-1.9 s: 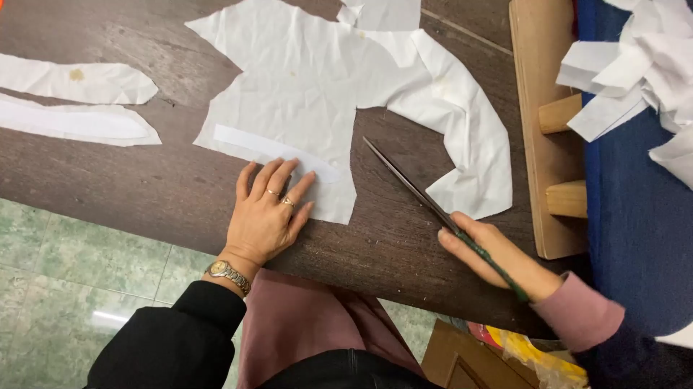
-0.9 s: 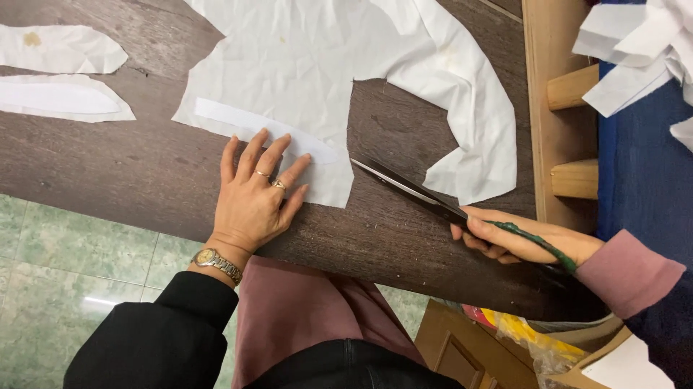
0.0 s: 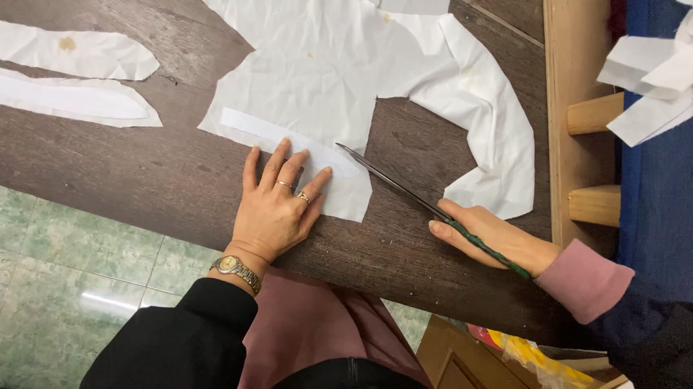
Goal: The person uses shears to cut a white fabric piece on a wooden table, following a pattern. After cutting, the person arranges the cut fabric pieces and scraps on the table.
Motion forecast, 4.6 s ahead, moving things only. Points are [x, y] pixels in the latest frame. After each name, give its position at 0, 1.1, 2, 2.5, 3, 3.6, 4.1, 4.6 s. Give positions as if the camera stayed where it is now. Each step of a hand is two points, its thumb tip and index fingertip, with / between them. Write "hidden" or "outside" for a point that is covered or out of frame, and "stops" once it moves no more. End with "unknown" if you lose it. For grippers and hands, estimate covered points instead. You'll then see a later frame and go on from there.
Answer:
green-handled shears: [439, 214] [430, 200] [410, 182] [405, 175] [402, 172] [391, 161] [389, 159] [380, 153]
left hand: [323, 195]/[332, 172] [321, 195]/[330, 171] [320, 196]/[328, 172] [318, 196]/[328, 171] [319, 197]/[327, 172] [319, 196]/[324, 171] [293, 178]/[293, 143] [272, 166]/[273, 137]
right hand: [430, 224]/[440, 231] [419, 204]/[440, 224] [403, 189]/[425, 199] [396, 182]/[420, 194] [393, 176]/[414, 191] [378, 168]/[410, 179] [383, 168]/[412, 178] [374, 163]/[402, 173]

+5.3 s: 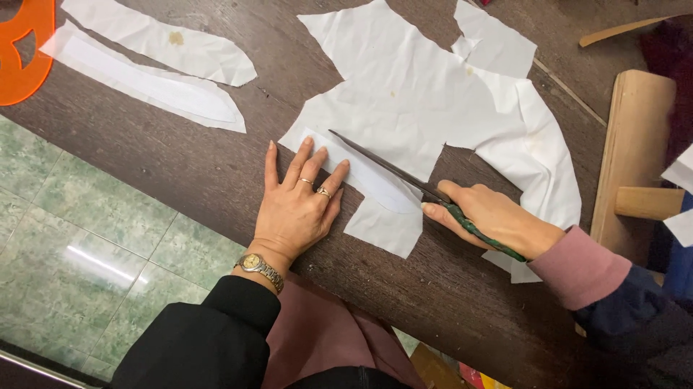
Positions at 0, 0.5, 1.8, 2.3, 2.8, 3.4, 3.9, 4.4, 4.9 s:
green-handled shears: [433, 194] [422, 187] [443, 181] [477, 233] [518, 250] [552, 232] [572, 221] [549, 219] [543, 218]
left hand: [340, 190]/[349, 164] [340, 190]/[348, 164] [341, 191]/[350, 165] [343, 192]/[350, 166] [340, 192]/[349, 168] [360, 209]/[352, 165] [375, 233]/[352, 163] stops
right hand: [427, 205]/[446, 210] [413, 197]/[432, 204] [432, 198]/[449, 199] [472, 248]/[483, 251] [513, 268]/[531, 266] [556, 268]/[589, 247] [575, 250]/[599, 232] [549, 247]/[573, 228] [540, 239]/[572, 229]

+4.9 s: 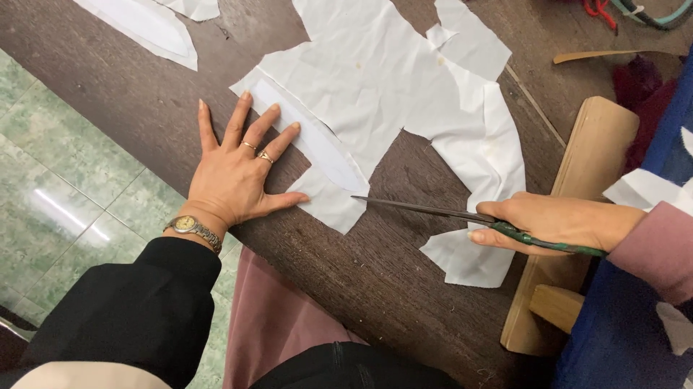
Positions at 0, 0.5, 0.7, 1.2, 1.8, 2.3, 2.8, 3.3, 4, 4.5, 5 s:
green-handled shears: [480, 219] [475, 219] [473, 219] [471, 217] [457, 233] [438, 244] [422, 252] [403, 257] [381, 261] [399, 267] [381, 255]
right hand: [472, 238]/[505, 234] [466, 239]/[497, 235] [469, 238]/[495, 243] [468, 235]/[493, 242] [450, 250]/[480, 256] [432, 258]/[456, 269] [414, 267]/[438, 275] [394, 270]/[414, 283] [369, 273]/[390, 284] [394, 284]/[408, 296] [373, 268]/[394, 288]

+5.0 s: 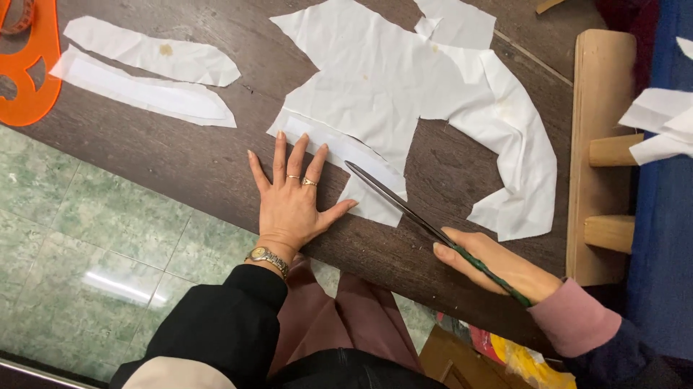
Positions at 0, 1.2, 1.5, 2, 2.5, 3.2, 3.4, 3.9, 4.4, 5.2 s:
green-handled shears: [437, 233] [436, 230] [436, 231] [433, 231] [430, 227] [423, 220] [422, 218] [423, 225] [418, 213] [410, 191]
left hand: [356, 202]/[326, 145] [331, 175]/[331, 179] [332, 170]/[333, 177] [334, 168]/[337, 175] [335, 168]/[337, 176] [335, 167]/[333, 170] [335, 166]/[333, 169] [334, 167]/[334, 172] [331, 173]/[335, 174] [332, 175]/[334, 176]
right hand: [435, 246]/[458, 259] [438, 234]/[451, 265] [436, 234]/[448, 265] [433, 235]/[446, 267] [431, 232]/[441, 263] [422, 226]/[436, 253] [420, 224]/[431, 251] [428, 230]/[417, 243] [421, 215]/[420, 238] [409, 196]/[432, 220]

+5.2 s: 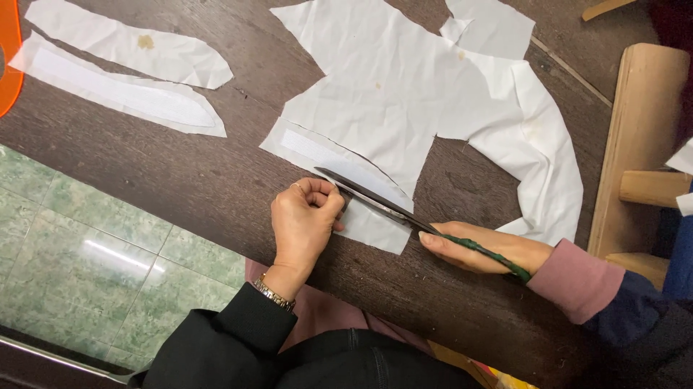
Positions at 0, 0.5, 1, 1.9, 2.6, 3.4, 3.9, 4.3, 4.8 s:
green-handled shears: [420, 225] [412, 214] [401, 204] [377, 193] [381, 192] [427, 195] [414, 236] [321, 250] [247, 275]
white fabric scrap with thin tail: [374, 228] [373, 228] [372, 227] [372, 227] [370, 225] [375, 227] [312, 189] [221, 156] [193, 124]
left hand: [333, 197]/[335, 198] [333, 198]/[335, 199] [334, 199]/[336, 201] [333, 198]/[335, 200] [329, 200]/[331, 201] [361, 238]/[347, 212] [287, 203]/[287, 196] [195, 145]/[200, 140] [184, 99]/[210, 116]
right hand: [419, 232]/[442, 259] [409, 223]/[439, 246] [394, 213]/[427, 238] [365, 204]/[402, 224] [368, 203]/[400, 225] [417, 202]/[450, 229] [406, 243]/[422, 277] [308, 253]/[305, 297] [248, 277]/[219, 310]

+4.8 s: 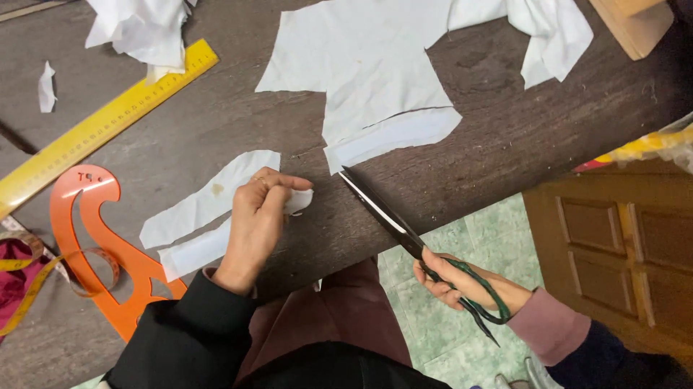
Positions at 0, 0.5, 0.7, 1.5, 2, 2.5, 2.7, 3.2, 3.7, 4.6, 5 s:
green-handled shears: [417, 247] [392, 243] [393, 242] [390, 236] [388, 233] [407, 220] [421, 211] [498, 150] [537, 129] [529, 93] [536, 91]
white fabric scrap with thin tail: [298, 200] [325, 197] [324, 196] [326, 196] [321, 200] outside outside [43, 135] [72, 126] stops
thin white fabric sliver: hidden hidden hidden hidden [329, 173] outside [31, 63] stops
left hand: [282, 191]/[303, 185] [330, 168]/[326, 174] [337, 173]/[334, 177] [325, 176]/[328, 179] [326, 178]/[327, 182] outside [3, 70]/outside [8, 99]/outside [44, 102]/[24, 121] [385, 166]/[384, 144] [388, 170]/[384, 154]
right hand: [421, 246]/[423, 283] [388, 247]/[382, 275] [389, 249]/[371, 260] [386, 238]/[387, 271] [382, 232]/[376, 264] [402, 226]/[417, 259] [415, 215]/[434, 247] [490, 163]/[498, 179] [529, 150]/[544, 138] [558, 119]/[552, 85] [563, 114]/[562, 79]

